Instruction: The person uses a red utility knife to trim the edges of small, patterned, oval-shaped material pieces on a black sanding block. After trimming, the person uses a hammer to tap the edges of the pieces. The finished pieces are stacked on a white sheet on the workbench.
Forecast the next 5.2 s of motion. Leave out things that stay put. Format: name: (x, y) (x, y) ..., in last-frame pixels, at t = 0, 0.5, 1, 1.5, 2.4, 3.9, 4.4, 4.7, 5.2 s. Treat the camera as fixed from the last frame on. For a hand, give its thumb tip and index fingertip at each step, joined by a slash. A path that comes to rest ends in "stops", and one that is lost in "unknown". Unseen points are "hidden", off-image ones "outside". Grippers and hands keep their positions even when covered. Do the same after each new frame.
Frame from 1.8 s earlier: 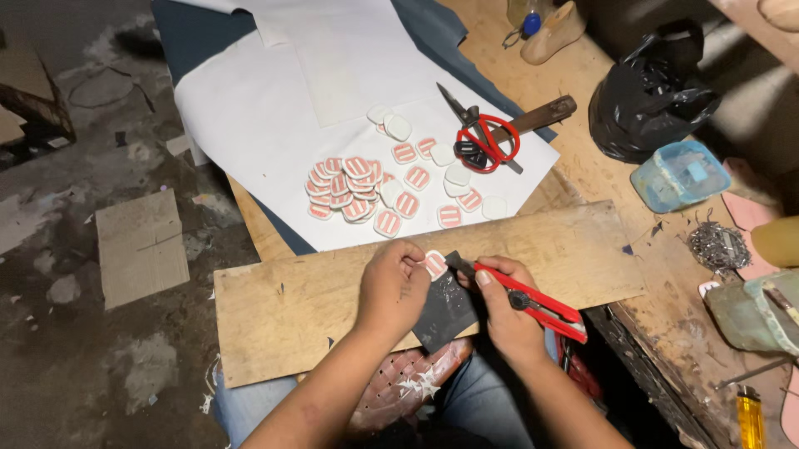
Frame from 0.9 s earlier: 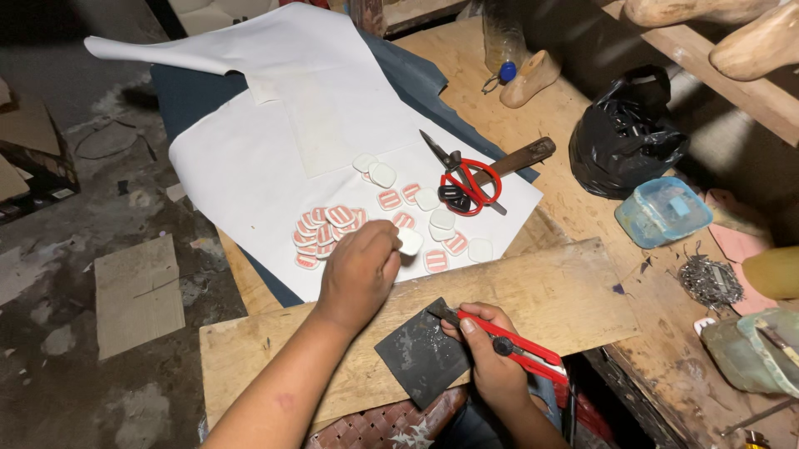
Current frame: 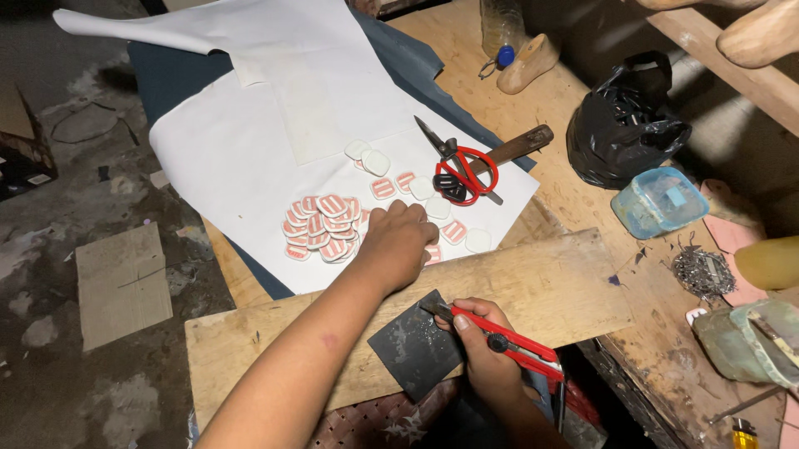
red utility knife: (504, 342) (506, 341) (517, 349) (489, 360) (476, 366) (468, 388) (506, 340) stops
pink-and-white oval piece: (432, 253) (433, 257) (414, 344) (409, 341) (394, 339) (410, 333) (372, 264) hidden hidden
left hand: (423, 252)/(433, 244) (423, 248)/(440, 238) (415, 338)/(407, 320) (414, 352)/(406, 334) (403, 350)/(397, 341) (399, 332)/(394, 320) (363, 263)/(362, 250) (380, 222)/(394, 213) (388, 229)/(402, 219)
right hand: (461, 320)/(457, 304) (463, 319)/(459, 303) (481, 320)/(477, 304) (444, 339)/(447, 319) (429, 344)/(434, 324) (427, 364)/(429, 347) (467, 317)/(463, 303) stops

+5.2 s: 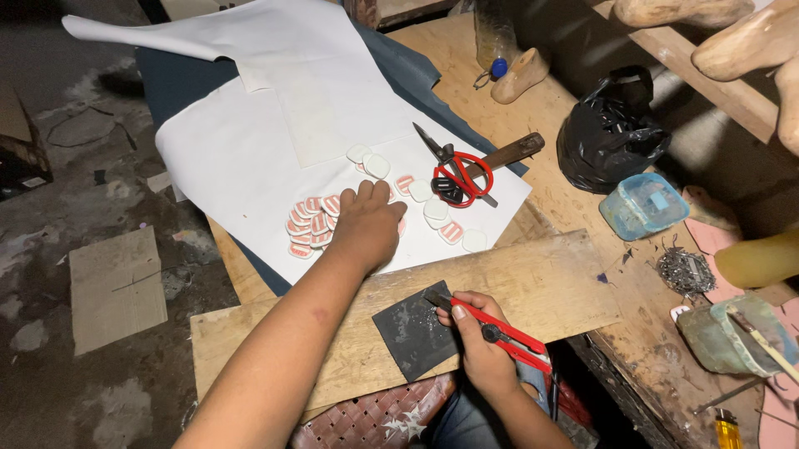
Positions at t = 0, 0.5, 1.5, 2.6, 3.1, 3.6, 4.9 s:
red utility knife: (498, 332) (493, 332) (484, 361) (463, 369) (434, 385) (457, 390) (498, 338)
pink-and-white oval piece: (399, 224) (400, 246) (412, 326) (407, 324) (408, 321) (415, 330) hidden
left hand: (385, 226)/(398, 217) (400, 260)/(395, 257) (413, 351)/(406, 333) (401, 349)/(395, 336) (398, 348)/(393, 338) (397, 344)/(397, 326) (393, 200)/(400, 187)
right hand: (461, 309)/(455, 296) (457, 311)/(452, 296) (442, 340)/(447, 321) (421, 344)/(428, 324) (404, 350)/(407, 337) (419, 363)/(425, 345) (460, 318)/(453, 304)

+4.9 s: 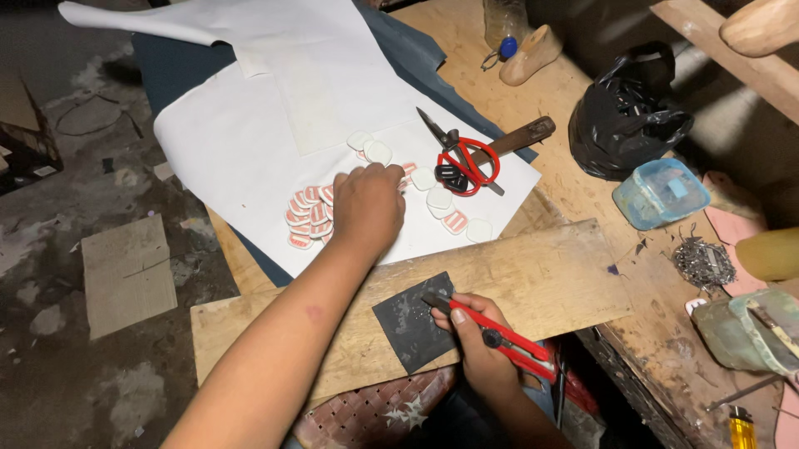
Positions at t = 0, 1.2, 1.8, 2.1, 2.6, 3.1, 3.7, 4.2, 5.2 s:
red utility knife: (499, 334) (483, 347) (470, 350) (479, 355) (437, 384) (463, 379) (456, 382) (485, 365) (511, 341)
pink-and-white oval piece: (391, 178) (411, 319) (411, 316) (410, 318) (408, 313) (415, 317) (415, 314) (411, 298) hidden
pink-and-white oval piece: (439, 198) (439, 198) (439, 198) (439, 198) (439, 198) (439, 198) (439, 198) (439, 198) (433, 223)
left hand: (390, 191)/(398, 176) (408, 343)/(401, 328) (408, 341)/(402, 331) (403, 344)/(398, 335) (396, 345)/(391, 334) (395, 339)/(391, 317) (398, 321)/(388, 315) (390, 307)/(388, 300) (426, 221)/(425, 208)
right hand: (460, 313)/(454, 298) (440, 329)/(441, 308) (426, 333)/(430, 323) (433, 335)/(436, 316) (401, 346)/(407, 331) (420, 352)/(425, 330) (417, 352)/(424, 339) (447, 337)/(450, 319) (471, 314)/(467, 301)

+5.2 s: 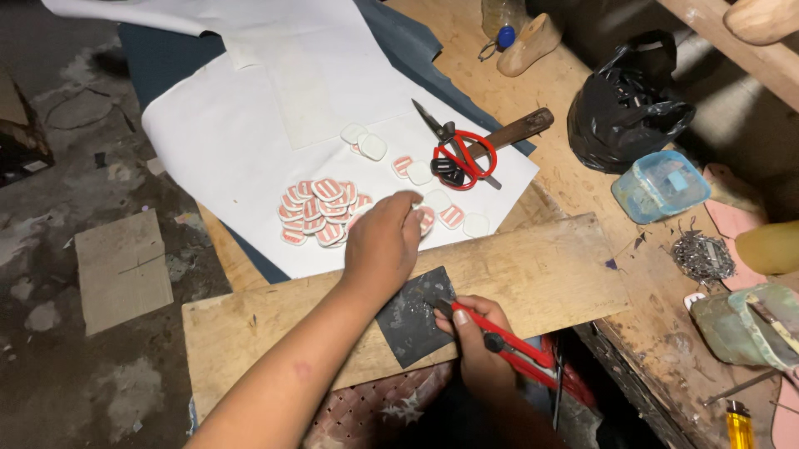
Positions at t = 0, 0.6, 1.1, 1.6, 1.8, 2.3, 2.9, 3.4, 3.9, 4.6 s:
red utility knife: (502, 339) (478, 348) (463, 341) (455, 340) (455, 349) (412, 381) (437, 384) (452, 380) (452, 383) (490, 333)
pink-and-white oval piece: (423, 220) (400, 314) (396, 312) (394, 311) (393, 312) (392, 308) (399, 313) (403, 312) (406, 313) hidden
left hand: (415, 218)/(415, 204) (400, 338)/(390, 309) (393, 335)/(388, 319) (392, 337)/(385, 327) (388, 339)/(381, 329) (377, 343)/(375, 330) (381, 324)/(375, 309) (387, 326)/(386, 310) (388, 324)/(388, 307) (382, 220)/(392, 205)
right hand: (461, 312)/(458, 299) (435, 328)/(439, 306) (421, 321)/(426, 302) (411, 328)/(415, 319) (412, 327)/(418, 308) (378, 342)/(381, 327) (398, 354)/(405, 335) (411, 351)/(418, 328) (411, 349)/(414, 334) (451, 312)/(446, 297)

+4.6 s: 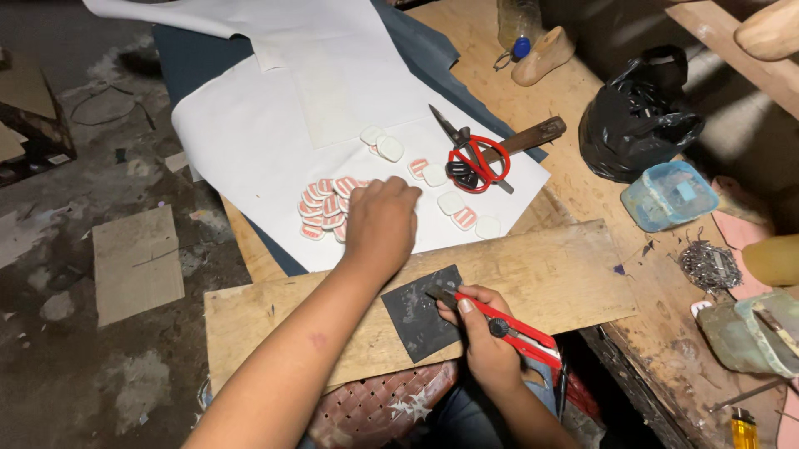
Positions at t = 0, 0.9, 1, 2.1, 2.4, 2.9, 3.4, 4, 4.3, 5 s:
red utility knife: (504, 326) (510, 326) (509, 329) (489, 335) (479, 339) (481, 337) (464, 358) (466, 364) (471, 364) (491, 365)
pink-and-white oval piece: (451, 203) (417, 306) (418, 310) (425, 302) (424, 301) (424, 302) (422, 301) (425, 302) (426, 302) (419, 269)
left hand: (406, 213)/(415, 199) (417, 311)/(409, 287) (418, 322)/(408, 292) (422, 326)/(416, 309) (420, 326)/(415, 310) (420, 326)/(411, 314) (408, 329)/(403, 314) (404, 326)/(403, 309) (408, 308)/(401, 289) (404, 276)/(407, 269)
right hand: (467, 304)/(462, 291) (473, 302)/(468, 289) (471, 303)/(467, 290) (450, 314)/(453, 297) (438, 313)/(442, 299) (439, 320)/(440, 311) (424, 328)/(429, 309) (426, 338)/(430, 317) (432, 339)/(437, 318) (457, 335)/(460, 314)

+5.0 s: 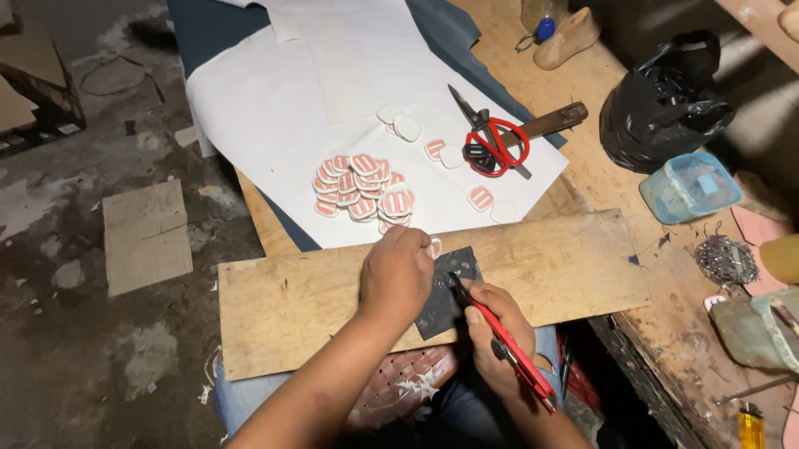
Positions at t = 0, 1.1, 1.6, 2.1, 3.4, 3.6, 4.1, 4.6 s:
red utility knife: (506, 343) (540, 308) (527, 302) (503, 309) (481, 324) (468, 330) (486, 329) (469, 327)
pink-and-white oval piece: (433, 248) (404, 190) stops
pink-and-white oval piece: (452, 156) (448, 266) (441, 283) (436, 277) (431, 276) stops
left hand: (421, 253)/(425, 246) (437, 265)/(446, 259) (441, 297)/(443, 266) (434, 298)/(430, 280) (422, 298)/(419, 286) stops
right hand: (472, 313)/(476, 292) (508, 277)/(502, 263) (495, 275)/(490, 260) (465, 287)/(465, 270) (443, 296)/(443, 277) (430, 298)/(434, 280) (443, 302)/(445, 283) (432, 294)/(436, 279)

